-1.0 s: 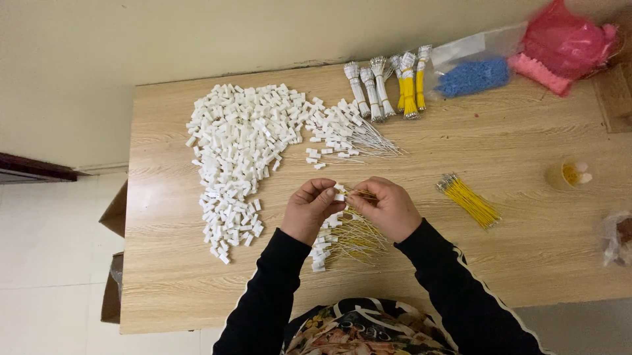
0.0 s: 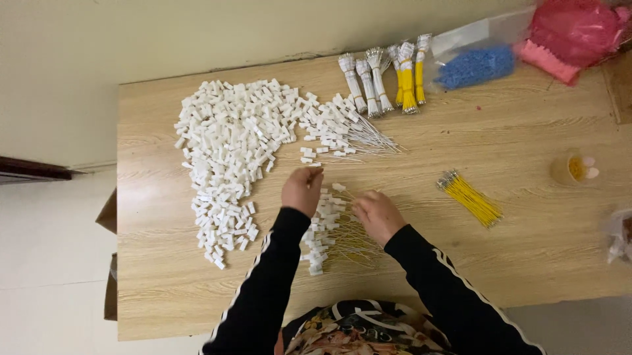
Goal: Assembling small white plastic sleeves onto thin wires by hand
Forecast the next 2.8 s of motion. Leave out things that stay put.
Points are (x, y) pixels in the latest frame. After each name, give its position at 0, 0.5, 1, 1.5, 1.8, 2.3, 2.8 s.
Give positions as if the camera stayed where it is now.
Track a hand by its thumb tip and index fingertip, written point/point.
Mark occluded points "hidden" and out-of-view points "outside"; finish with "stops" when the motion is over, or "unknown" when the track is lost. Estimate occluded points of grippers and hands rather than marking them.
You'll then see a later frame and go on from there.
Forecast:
white sleeve with white wire: (318, 165) (342, 154) (337, 161) (340, 195) (340, 197) (335, 196) (339, 199)
thin yellow wire: hidden (378, 171) (363, 175) (349, 193) (349, 198) (355, 200) (358, 199)
left hand: (322, 178)/(321, 172) (342, 160)/(341, 151) (338, 168)/(340, 162) (335, 193)/(337, 189) (337, 196)/(339, 192) (332, 197)/(328, 186) (331, 199)/(337, 191)
right hand: (357, 206)/(356, 209) (377, 176)/(375, 174) (369, 181)/(364, 177) (352, 197)/(352, 193) (348, 201)/(349, 196) (347, 206)/(348, 200) (352, 202)/(355, 199)

